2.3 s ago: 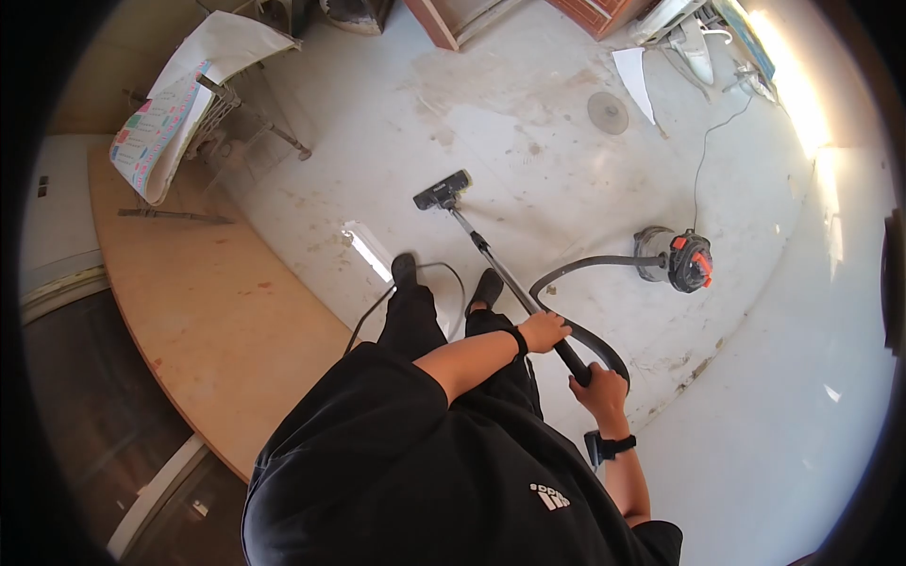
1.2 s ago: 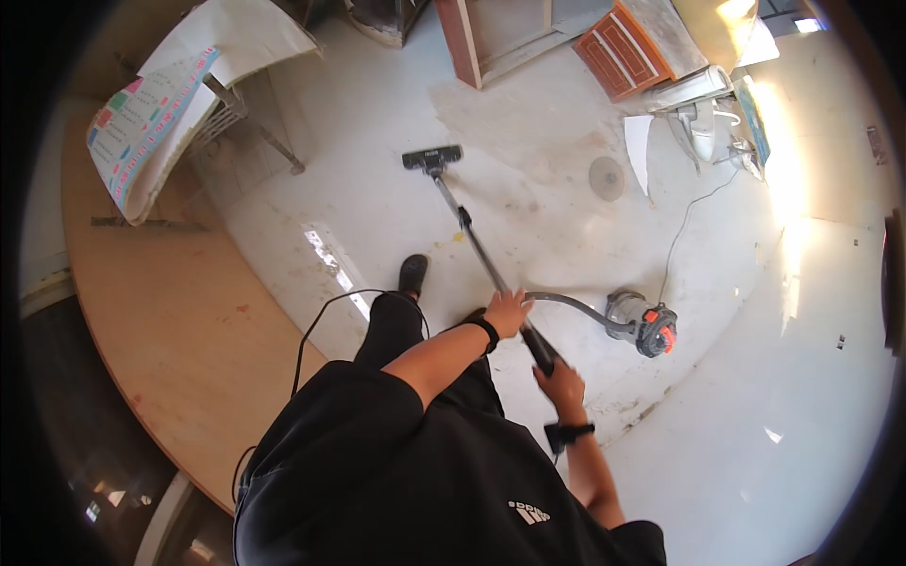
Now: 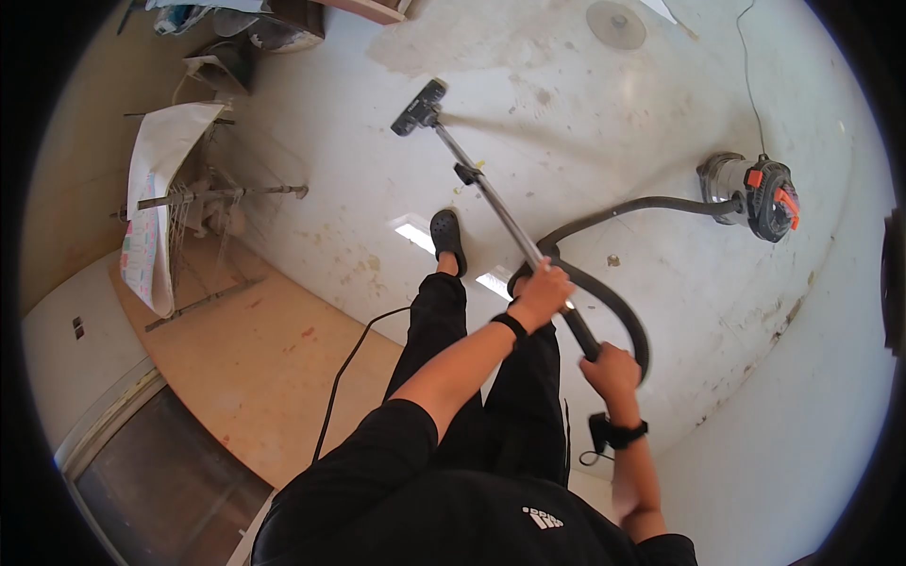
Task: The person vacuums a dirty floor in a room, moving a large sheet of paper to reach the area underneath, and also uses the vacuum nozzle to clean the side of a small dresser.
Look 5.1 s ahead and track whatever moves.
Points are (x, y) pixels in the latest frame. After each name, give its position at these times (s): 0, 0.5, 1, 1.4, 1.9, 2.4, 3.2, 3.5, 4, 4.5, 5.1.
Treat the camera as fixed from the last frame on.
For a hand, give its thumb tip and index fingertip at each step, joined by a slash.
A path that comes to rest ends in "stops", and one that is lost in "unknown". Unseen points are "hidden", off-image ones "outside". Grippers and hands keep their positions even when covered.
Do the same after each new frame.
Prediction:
vacuum cleaner wand with floor nozzle and hose: (507, 219) (530, 230) (497, 225) (432, 164) (425, 151) (455, 195) (471, 165) (492, 188) (484, 101) (491, 73) (489, 67)
left hand: (571, 299)/(574, 296) (580, 310)/(584, 306) (553, 330)/(552, 329) (481, 239)/(482, 238) (483, 238)/(481, 237) (498, 283)/(499, 283) (511, 308)/(513, 301) (524, 316)/(527, 313) (530, 211)/(532, 207) (535, 155)/(538, 152) (520, 141)/(525, 134)
right hand: (599, 364)/(613, 363) (612, 369)/(625, 368) (567, 398)/(583, 397) (481, 293)/(505, 296) (484, 300)/(509, 299) (501, 358)/(516, 363) (509, 402)/(531, 413) (521, 390)/(547, 404) (554, 261)/(583, 282) (562, 175)/(590, 172) (551, 170)/(576, 168)

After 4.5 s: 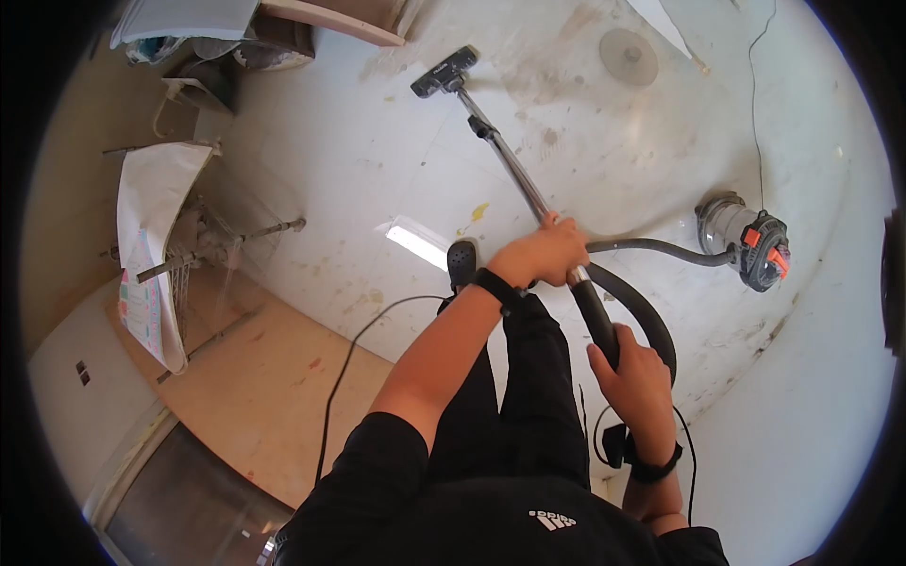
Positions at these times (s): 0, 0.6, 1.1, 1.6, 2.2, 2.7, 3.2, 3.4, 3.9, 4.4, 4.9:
vacuum cleaner wand with floor nozzle and hose: (525, 185) (521, 169) (497, 150) (447, 199) (346, 130) (379, 150) (380, 132) (380, 125) (371, 131) (357, 119) (367, 92)
left hand: (560, 269)/(563, 265) (545, 245)/(550, 236) (551, 255)/(551, 248) (524, 306)/(523, 296) (405, 185)/(402, 175) (432, 237)/(445, 228) (441, 207)/(446, 200) (438, 204)/(440, 200) (423, 211)/(426, 209) (422, 185)/(426, 178) (442, 131)/(441, 123)
right hand: (592, 342)/(614, 327) (579, 313)/(600, 301) (590, 326)/(601, 303) (538, 387)/(556, 343) (384, 225)/(408, 196) (416, 287)/(445, 277) (406, 256)/(444, 235) (411, 259)/(448, 233) (391, 267)/(429, 235) (395, 227)/(419, 187) (429, 145)/(441, 105)

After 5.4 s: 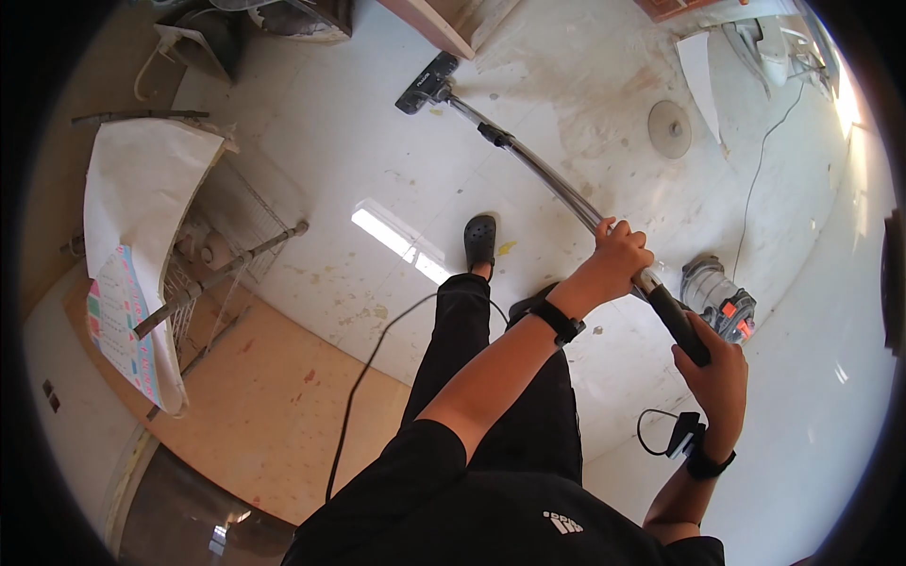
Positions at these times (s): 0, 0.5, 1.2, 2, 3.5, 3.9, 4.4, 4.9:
vacuum cleaner wand with floor nozzle and hose: (563, 191) (593, 217) (595, 196) (518, 166) (521, 142) (565, 191) (635, 84) (673, 30)
left hand: (630, 264)/(638, 264) (642, 303)/(649, 306) (564, 278)/(572, 281) (477, 220)/(489, 225) (488, 219)/(498, 221) (541, 297)/(549, 299) (575, 152)/(585, 161) (617, 70)/(626, 80)
right hand: (681, 348)/(692, 310) (686, 391)/(703, 355) (567, 383)/(589, 332) (465, 325)/(490, 274) (465, 315)/(496, 275) (519, 401)/(553, 355) (606, 213)/(593, 199) (685, 90)/(662, 96)

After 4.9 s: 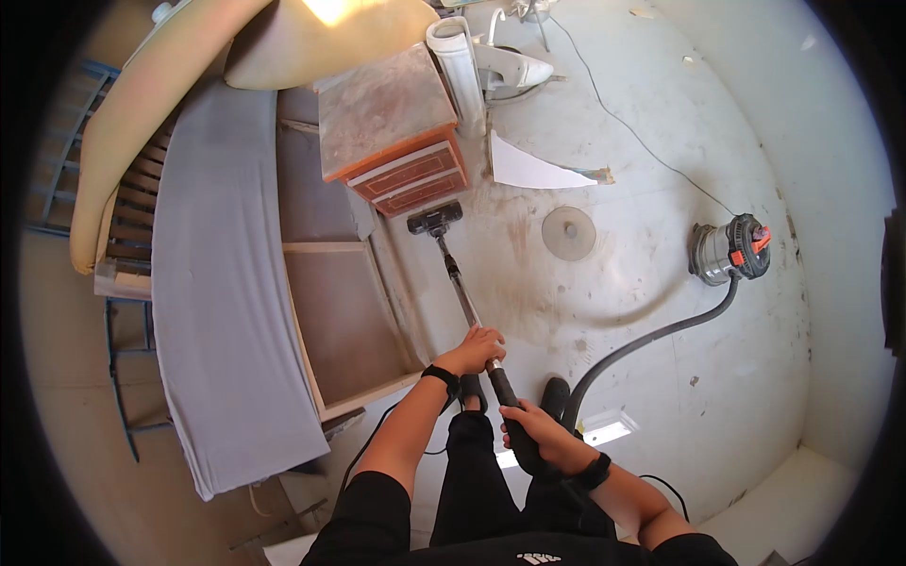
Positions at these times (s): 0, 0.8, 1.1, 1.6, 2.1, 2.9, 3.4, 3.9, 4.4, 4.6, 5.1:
vacuum cleaner wand with floor nozzle and hose: (469, 310) (449, 308) (442, 273) (509, 323) (505, 285) (552, 360) (575, 408) (539, 338) (535, 317) (548, 335) (576, 406)
left hand: (486, 358)/(496, 358) (491, 367)/(499, 362) (478, 337)/(485, 335) (552, 414)/(558, 406) (536, 341)/(541, 337) (572, 433)/(579, 430) (577, 464)/(586, 464) (545, 386)/(551, 384) (533, 374)/(541, 365) (540, 394)/(549, 384) (568, 451)/(572, 443)
right hand: (502, 404)/(503, 405) (481, 395)/(485, 400) (469, 362)/(475, 368) (547, 457)/(561, 440) (526, 377)/(539, 369) (585, 484)/(587, 471) (607, 516)/(602, 511) (562, 482)/(585, 443) (558, 452)/(575, 426) (575, 475)/(587, 445) (613, 526)/(627, 494)

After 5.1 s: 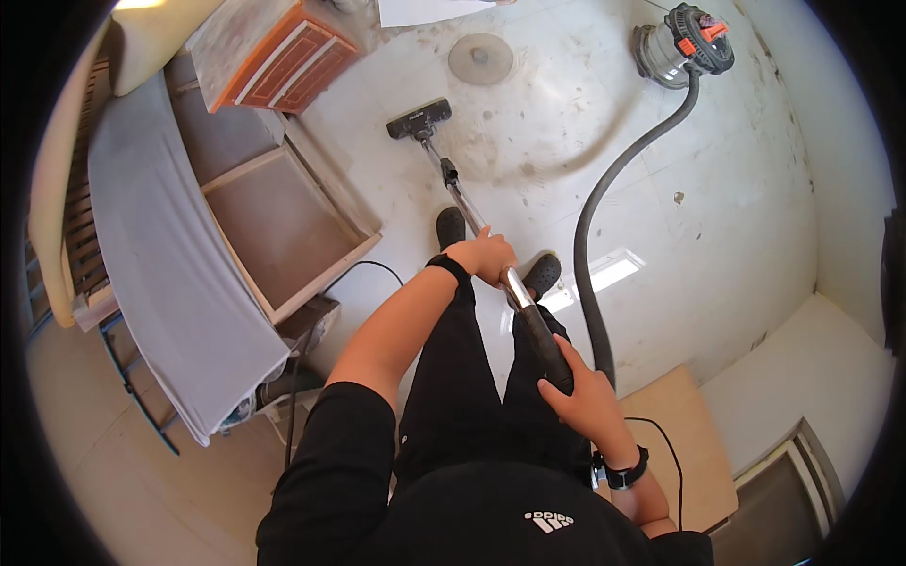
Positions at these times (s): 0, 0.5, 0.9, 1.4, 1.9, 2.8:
vacuum cleaner wand with floor nozzle and hose: (473, 216) (528, 266) (558, 290) (523, 266) (520, 269) (555, 270)
left hand: (496, 281)/(502, 271) (572, 324)/(574, 313) (607, 356)/(605, 348) (561, 315)/(563, 303) (560, 310)/(561, 299) (637, 311)/(634, 304)
right hand: (547, 380)/(564, 332) (628, 412)/(636, 375) (662, 439)/(672, 414) (612, 404)/(624, 379) (610, 402)/(626, 375) (714, 401)/(713, 365)

